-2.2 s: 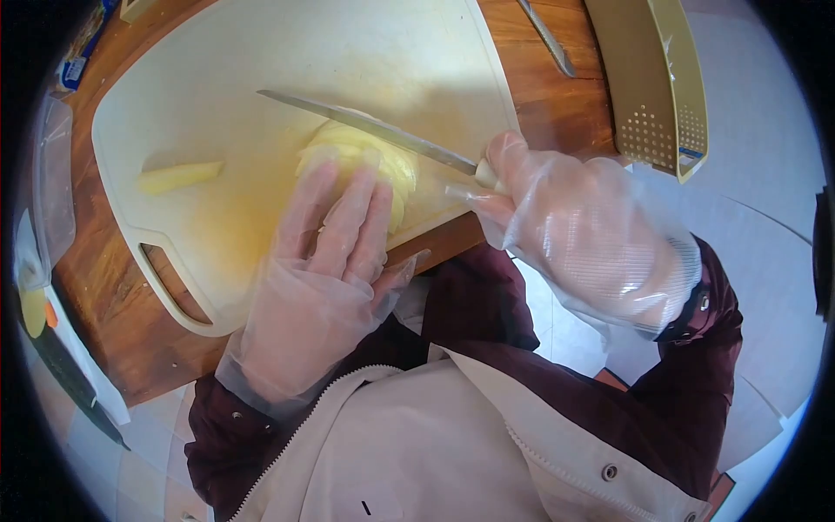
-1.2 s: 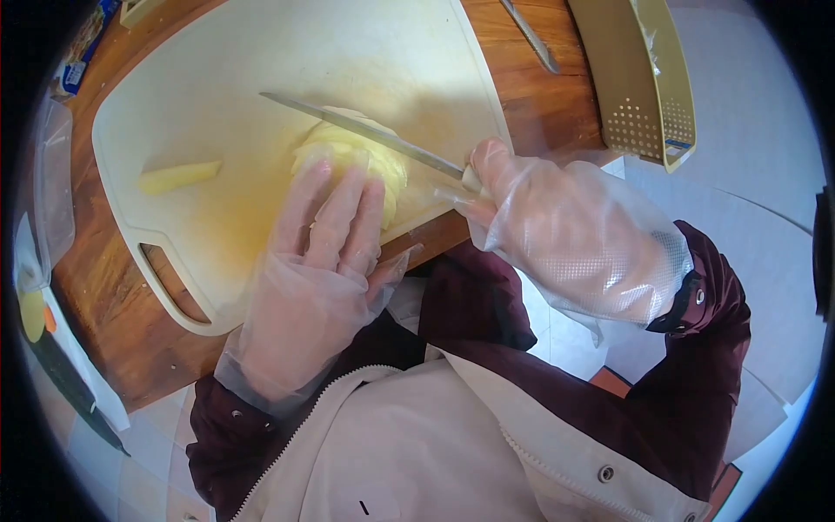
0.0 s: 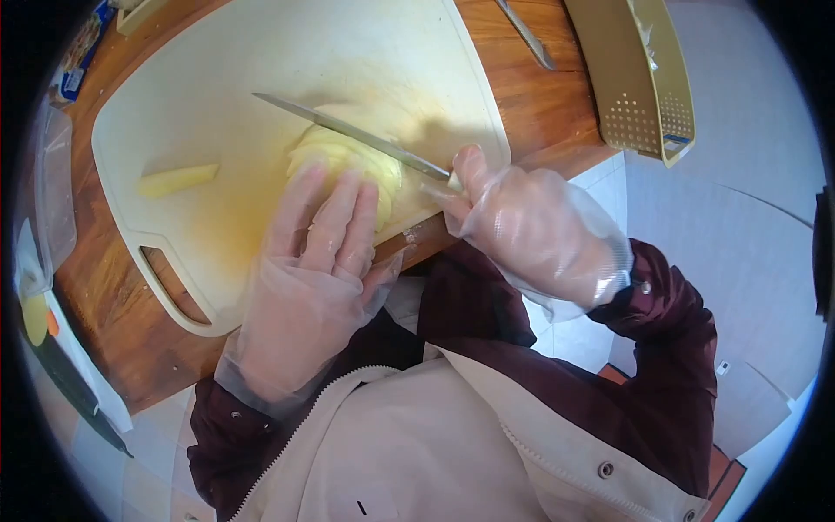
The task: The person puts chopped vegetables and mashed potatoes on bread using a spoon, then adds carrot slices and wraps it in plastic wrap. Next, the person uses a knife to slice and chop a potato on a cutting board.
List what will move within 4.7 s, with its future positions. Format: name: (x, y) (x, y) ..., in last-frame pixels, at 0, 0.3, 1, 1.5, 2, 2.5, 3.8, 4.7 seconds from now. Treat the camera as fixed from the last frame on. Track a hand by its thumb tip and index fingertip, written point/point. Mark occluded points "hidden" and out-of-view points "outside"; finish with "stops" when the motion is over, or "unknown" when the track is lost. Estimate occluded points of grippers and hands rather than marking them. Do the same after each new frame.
right hand: (457, 210)/(473, 181) (490, 206)/(493, 179) (470, 231)/(467, 181) (476, 214)/(515, 215) (457, 215)/(478, 199) (465, 223)/(506, 204) (458, 218)/(490, 198) (444, 228)/(473, 212)

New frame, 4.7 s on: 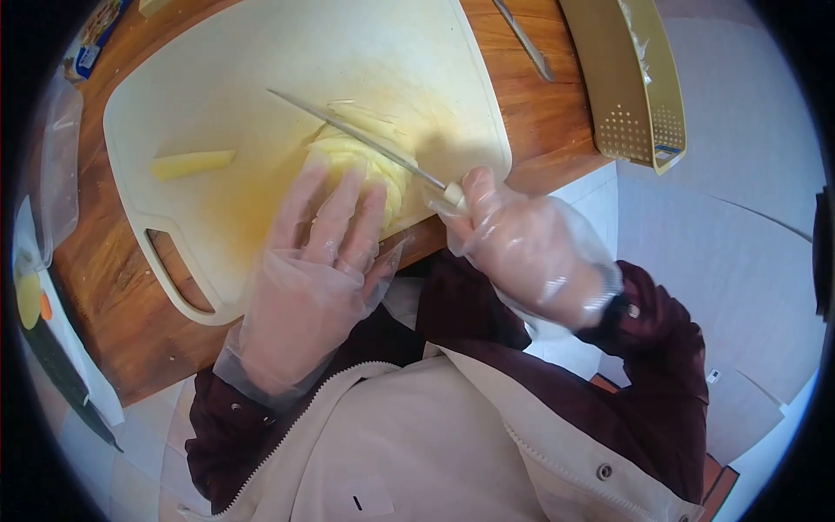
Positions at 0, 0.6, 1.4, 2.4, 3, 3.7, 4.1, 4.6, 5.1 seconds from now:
kitchen knife with cream handle: (382, 150) (393, 148) (381, 147) (367, 142) (387, 156) (399, 166) (374, 158) (393, 164) (368, 160)
right hand: (451, 223)/(479, 210) (465, 222)/(487, 198) (454, 230)/(478, 207) (440, 223)/(463, 203) (460, 230)/(486, 215) (469, 240)/(500, 226) (443, 229)/(465, 214) (467, 248)/(494, 228) (445, 235)/(464, 216)

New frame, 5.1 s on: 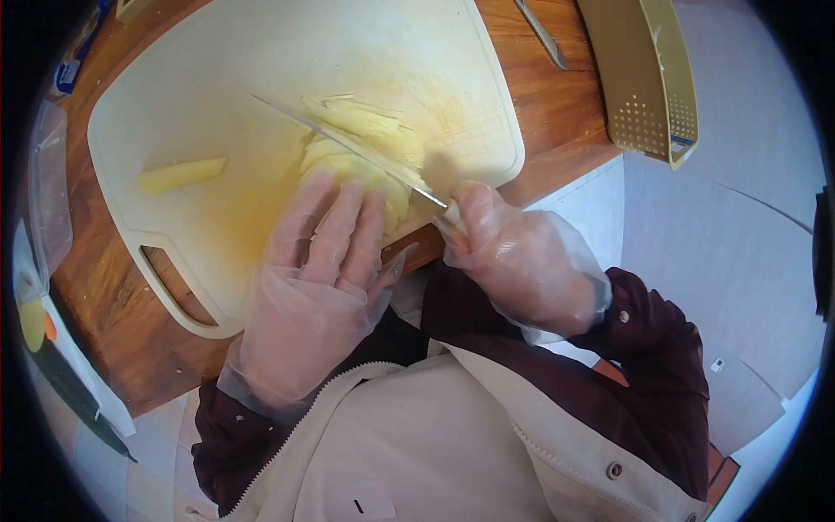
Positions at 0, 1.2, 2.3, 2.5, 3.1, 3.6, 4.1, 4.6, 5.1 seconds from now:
kitchen knife with cream handle: (370, 158) (378, 156) (396, 170) (381, 163) (396, 173) (375, 159) (394, 167) stops
right hand: (455, 237)/(474, 217) (455, 234)/(473, 212) (485, 242)/(491, 213) (459, 237)/(480, 218) (486, 258)/(506, 232) (455, 230)/(472, 210) (478, 246)/(489, 222) (471, 245)/(489, 225) (471, 240)/(495, 218)

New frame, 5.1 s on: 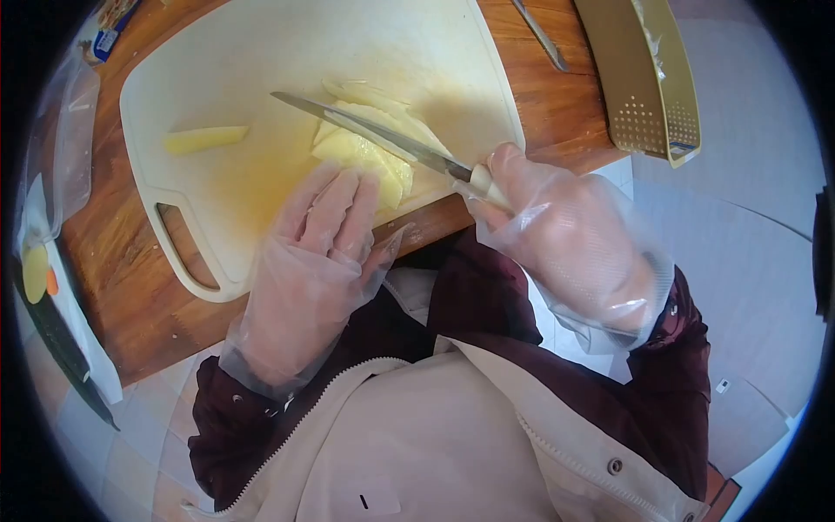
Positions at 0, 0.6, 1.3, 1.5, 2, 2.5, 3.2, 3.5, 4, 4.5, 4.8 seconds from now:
kitchen knife with cream handle: (398, 141) (387, 148) (399, 143) (400, 146) (381, 150) (393, 146) (381, 143) (387, 142) (394, 156) (386, 140) (393, 154)
right hand: (472, 211)/(494, 192) (463, 213)/(476, 195) (474, 215)/(498, 192) (476, 222)/(497, 199) (452, 217)/(476, 201) (462, 222)/(487, 197) (450, 209)/(472, 192) (458, 214)/(476, 198) (459, 223)/(471, 194) (450, 213)/(470, 193) (463, 230)/(490, 206)

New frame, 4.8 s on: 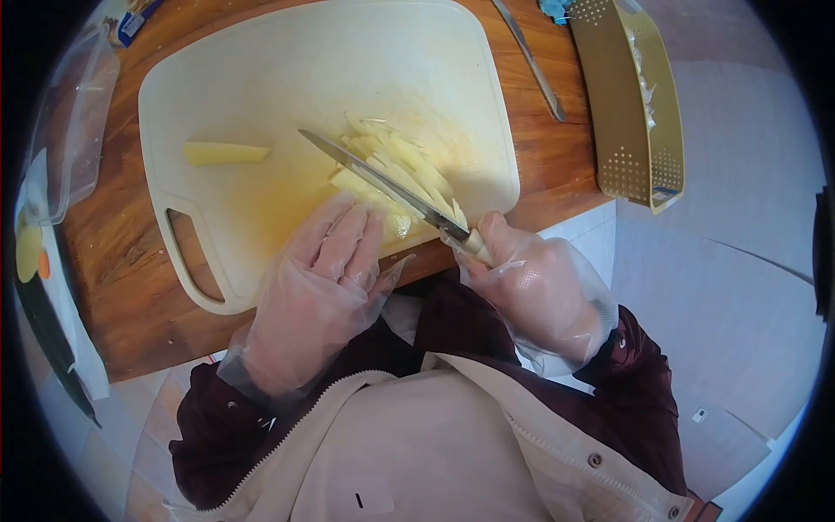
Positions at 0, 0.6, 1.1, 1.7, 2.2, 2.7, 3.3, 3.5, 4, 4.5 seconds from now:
kitchen knife with cream handle: (402, 192) (392, 185) (399, 194) (393, 174) (395, 188) (384, 184) (397, 192) (397, 190) (384, 187) (393, 171)
left hand: (376, 278)/(386, 216) (377, 275)/(384, 215) (372, 274)/(379, 218) (372, 273)/(379, 213) (373, 274)/(378, 214) (373, 274)/(378, 213) (371, 278)/(381, 214) (374, 276)/(380, 215) (374, 275)/(383, 215) (335, 287)/(336, 229)
right hand: (459, 267)/(485, 247) (439, 256)/(455, 238) (456, 270)/(476, 244) (441, 247)/(461, 223) (452, 264)/(472, 244) (436, 247)/(454, 229) (453, 267)/(473, 255) (452, 260)/(479, 242) (447, 255)/(463, 241) (450, 247)/(467, 228)

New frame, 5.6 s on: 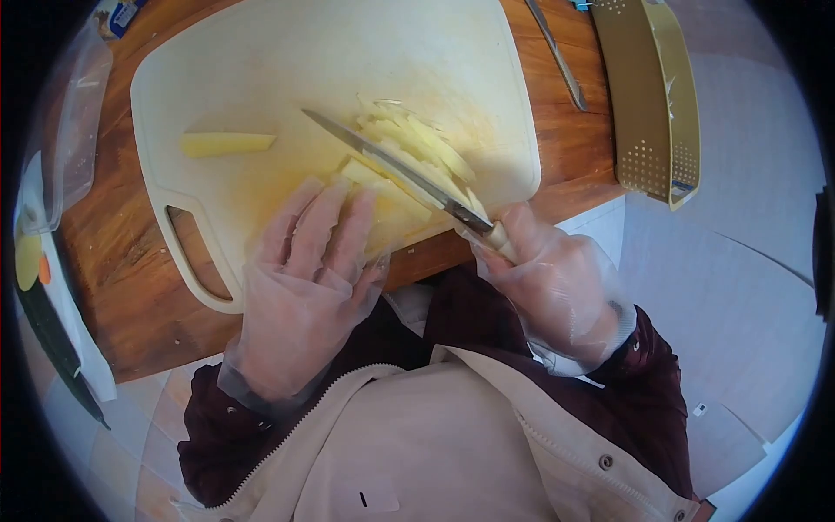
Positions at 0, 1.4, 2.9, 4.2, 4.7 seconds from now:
kitchen knife with cream handle: (417, 180) (402, 178) (407, 179) (400, 178) (416, 170)
left hand: (359, 269)/(369, 200) (350, 267)/(365, 202) (354, 266)/(365, 188) (354, 267)/(374, 191) (375, 291)/(398, 222)
right hand: (475, 259)/(500, 237) (473, 244)/(499, 230) (468, 246)/(498, 231) (459, 253)/(478, 237) (460, 258)/(479, 238)

